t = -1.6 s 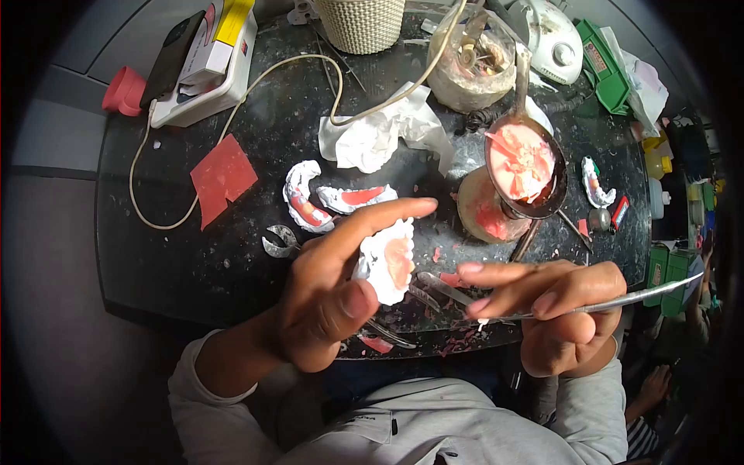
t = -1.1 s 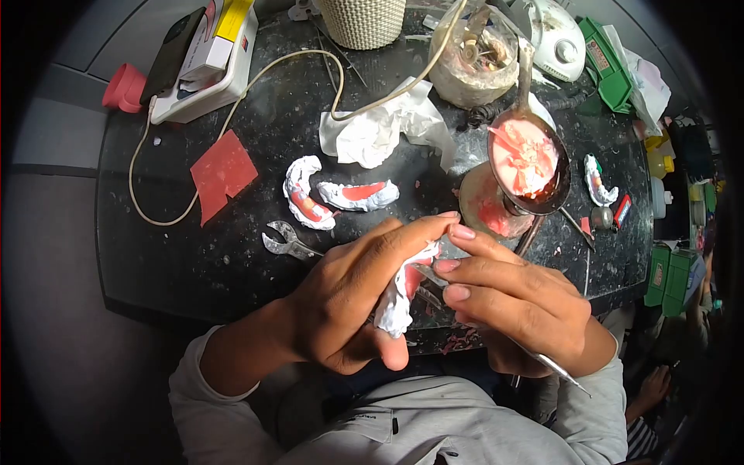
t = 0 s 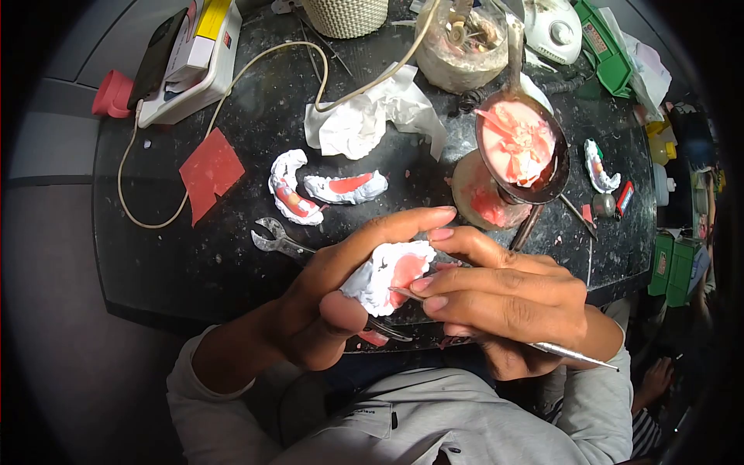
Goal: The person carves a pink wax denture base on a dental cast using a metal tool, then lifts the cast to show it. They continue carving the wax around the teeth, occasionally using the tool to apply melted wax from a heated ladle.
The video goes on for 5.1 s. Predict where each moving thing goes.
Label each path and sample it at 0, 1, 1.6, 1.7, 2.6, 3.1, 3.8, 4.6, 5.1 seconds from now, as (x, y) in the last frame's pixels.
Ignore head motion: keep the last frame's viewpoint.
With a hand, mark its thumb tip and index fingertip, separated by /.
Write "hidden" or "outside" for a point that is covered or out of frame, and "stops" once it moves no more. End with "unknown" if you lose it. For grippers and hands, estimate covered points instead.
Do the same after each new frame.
white dental cast with pink wax: (391, 277) (387, 260) (382, 259) (384, 257) (385, 265) (385, 259) (384, 254) (387, 259) (389, 262)
slim steel wax carver: (506, 330) (514, 326) (513, 326) (507, 316) (511, 323) (502, 333) (499, 340) (508, 321) (511, 315)
left hand: (331, 318)/(415, 209) (304, 255)/(423, 184) (305, 242)/(392, 213) (315, 243)/(394, 216) (357, 284)/(400, 223) (371, 295)/(397, 228) (383, 290)/(396, 231) (337, 278)/(394, 209) (355, 290)/(399, 217)
right hand: (451, 320)/(438, 302) (457, 317)/(437, 305) (453, 317)/(433, 308) (452, 313)/(432, 302) (449, 308)/(430, 298) (445, 315)/(427, 302) (441, 323)/(424, 307) (452, 304)/(438, 293) (452, 297)/(438, 286)

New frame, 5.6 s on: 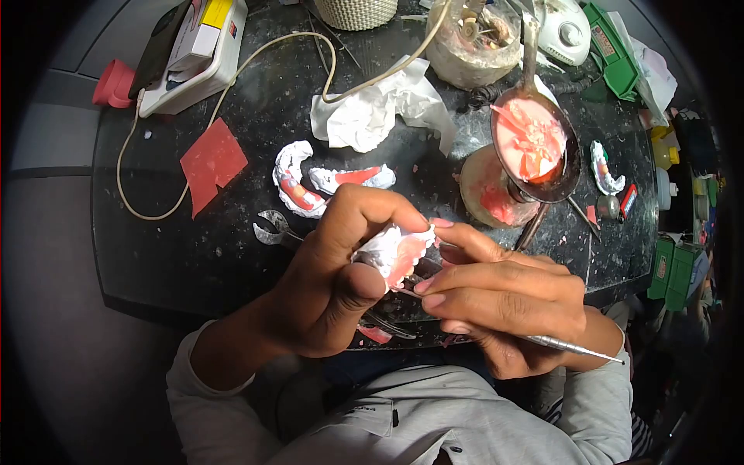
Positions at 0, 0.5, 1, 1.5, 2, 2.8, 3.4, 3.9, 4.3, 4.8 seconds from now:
white dental cast with pink wax: (395, 255) (395, 249) (395, 252) (393, 249) (392, 252) (394, 240) (409, 268) (406, 269) stops
slim steel wax carver: (509, 331) (526, 312) (519, 318) (523, 316) (529, 323) (568, 322) (519, 320) (528, 331) (529, 331) (535, 320)
left hand: (378, 303)/(413, 215) (335, 246)/(400, 207) (343, 257)/(394, 205) (334, 248)/(402, 213) (327, 235)/(400, 214) (422, 311)/(381, 144) (426, 338)/(381, 213) (366, 363)/(422, 191) (350, 332)/(416, 183) (368, 310)/(424, 191)
right hand: (454, 306)/(440, 293) (462, 296)/(446, 288) (467, 297)/(449, 283) (467, 294)/(453, 282) (477, 301)/(458, 292) (488, 313)/(502, 268) (463, 293)/(466, 261) (469, 321)/(462, 301) (474, 309)/(461, 299) (471, 297)/(463, 283)

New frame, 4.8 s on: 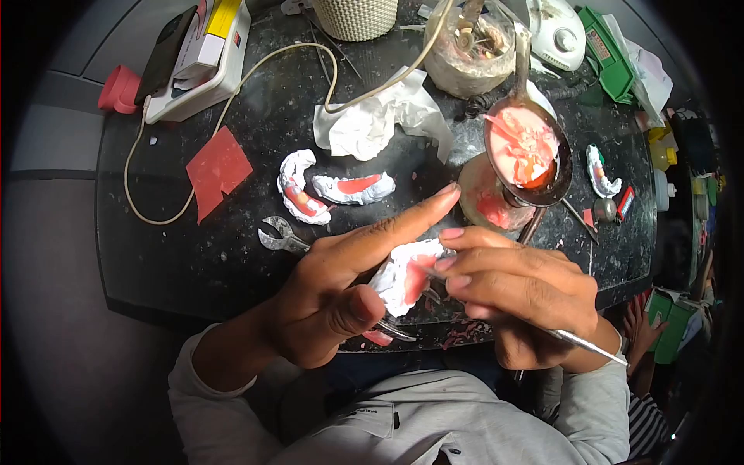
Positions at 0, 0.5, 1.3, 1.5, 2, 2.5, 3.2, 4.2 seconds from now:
white dental cast with pink wax: (406, 276) (405, 273) (407, 277) (407, 267) (400, 261) (405, 261) (420, 251) (414, 249)
slim steel wax carver: (529, 320) (518, 331) (517, 319) (518, 326) (513, 334) (518, 314) (537, 323) (564, 335)
left hand: (366, 305)/(421, 197) (373, 307)/(423, 196) (413, 320)/(427, 207) (378, 306)/(424, 194) (338, 253)/(423, 186) (360, 260)/(424, 189) (422, 317)/(410, 173) (402, 277)/(410, 169)
right hand: (467, 298)/(459, 284) (460, 307)/(446, 294) (462, 306)/(454, 266) (465, 304)/(452, 271) (469, 299)/(452, 289) (469, 296)/(456, 266) (489, 304)/(488, 272) (487, 328)/(507, 283)

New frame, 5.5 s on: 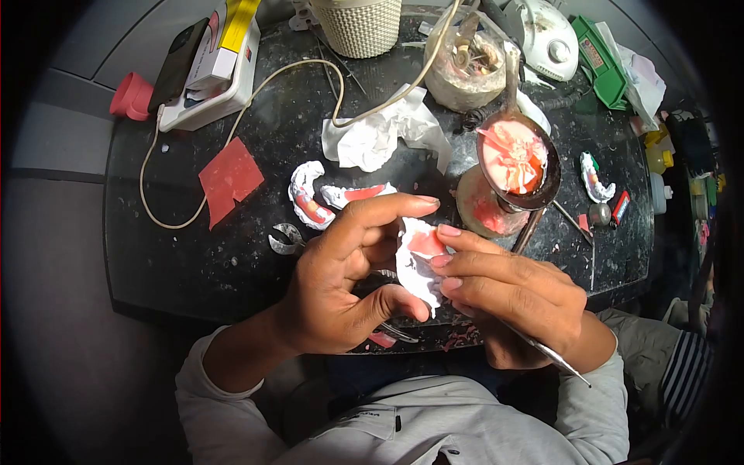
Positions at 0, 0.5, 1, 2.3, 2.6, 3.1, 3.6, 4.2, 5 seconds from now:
white dental cast with pink wax: (422, 260) (413, 256) (405, 256) (404, 267) (403, 265) (410, 258) (410, 256) (375, 262) (378, 277)
slim steel wax carver: (506, 323) (550, 318) (532, 301) (532, 280) (584, 310) (531, 317) (526, 318) (542, 330) (488, 349)
left hand: (421, 313)/(416, 195) (412, 311)/(405, 186) (405, 319)/(378, 186) (426, 325)/(382, 238) (422, 320)/(366, 232) (425, 310)/(390, 219) (415, 319)/(380, 169) (282, 180)/(421, 242) (299, 183)/(415, 284)
right hand: (466, 306)/(448, 277) (495, 333)/(495, 290) (485, 285)/(488, 255) (479, 278)/(470, 257) (533, 343)/(526, 300) (477, 281)/(480, 251) (475, 288)/(462, 263) (469, 350)/(480, 302) (439, 334)/(434, 313)

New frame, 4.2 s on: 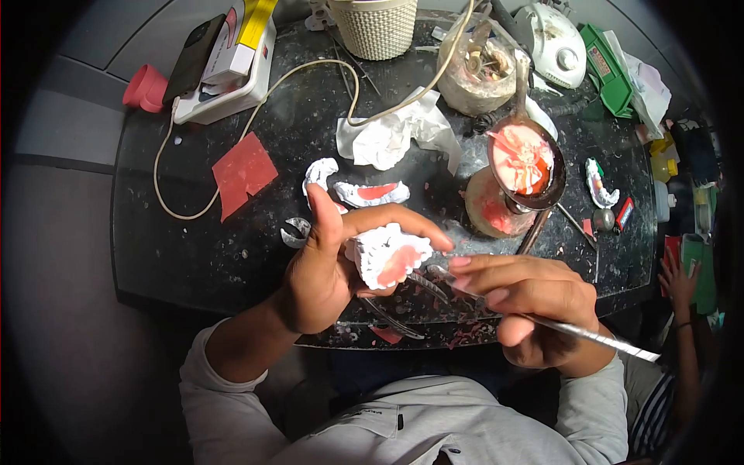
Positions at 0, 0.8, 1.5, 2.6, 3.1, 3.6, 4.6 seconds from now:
white dental cast with pink wax: (388, 256) (389, 271) (352, 247) (399, 227) (403, 248) (448, 340) (465, 336)
slim steel wax carver: (546, 323) (497, 342) (668, 384) (575, 263) (579, 253) stops
flat-ended metal wax knife: (451, 282) (451, 282) (451, 282) (451, 282) (495, 313) (654, 309) (588, 353)
left hand: (303, 172)/(431, 239) (316, 177)/(424, 280) (313, 163)/(404, 248) (374, 286)/(407, 165) (433, 313)/(429, 188) (482, 393)/(458, 270) (491, 386)/(472, 251)
right hand: (476, 342)/(488, 296) (447, 329)/(443, 305) (665, 407)/(658, 351) (577, 295)/(592, 294) (507, 319)/(516, 304) (588, 308)/(598, 303) (499, 350)/(511, 328)

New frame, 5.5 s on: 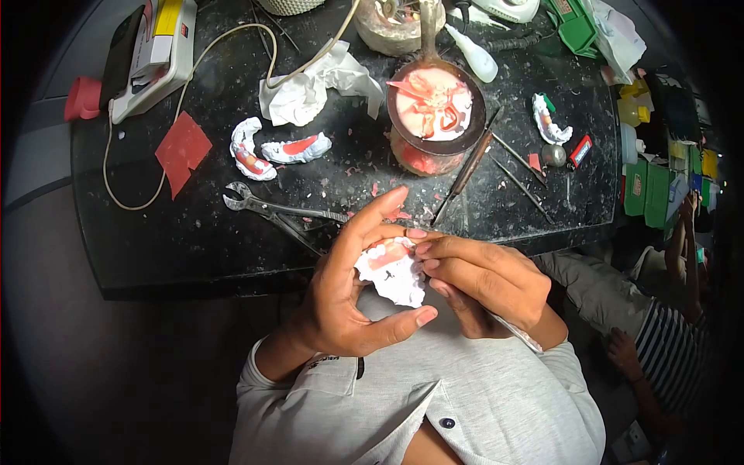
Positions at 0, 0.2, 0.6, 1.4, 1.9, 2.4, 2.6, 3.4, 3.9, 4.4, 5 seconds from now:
white dental cast with pink wax: (392, 270) (387, 267) (367, 257) (373, 259) (386, 261) (392, 266) (393, 266) (379, 270) (389, 264) (385, 261) (379, 248)
flat-ended metal wax knife: (482, 305) (479, 304) (497, 253) (479, 265) (519, 222) (478, 291) (476, 292) (477, 265) (484, 274) (489, 279) (484, 260)
left hand: (426, 313)/(386, 186) (413, 311)/(381, 186) (365, 292)/(367, 212) (376, 294)/(379, 213) (416, 303)/(376, 224) (432, 302)/(379, 249) (436, 294)/(388, 254) (389, 308)/(374, 239) (414, 306)/(382, 223) (383, 303)/(393, 216) (359, 260)/(400, 208)
right hand: (430, 279)/(433, 261) (427, 272)/(430, 256) (446, 238)/(449, 227) (428, 266)/(422, 257) (473, 235)/(469, 220) (427, 270)/(426, 254) (429, 271)/(425, 253) (438, 242)/(437, 233) (431, 271)/(436, 249) (435, 275)/(435, 259) (443, 249)/(434, 237)

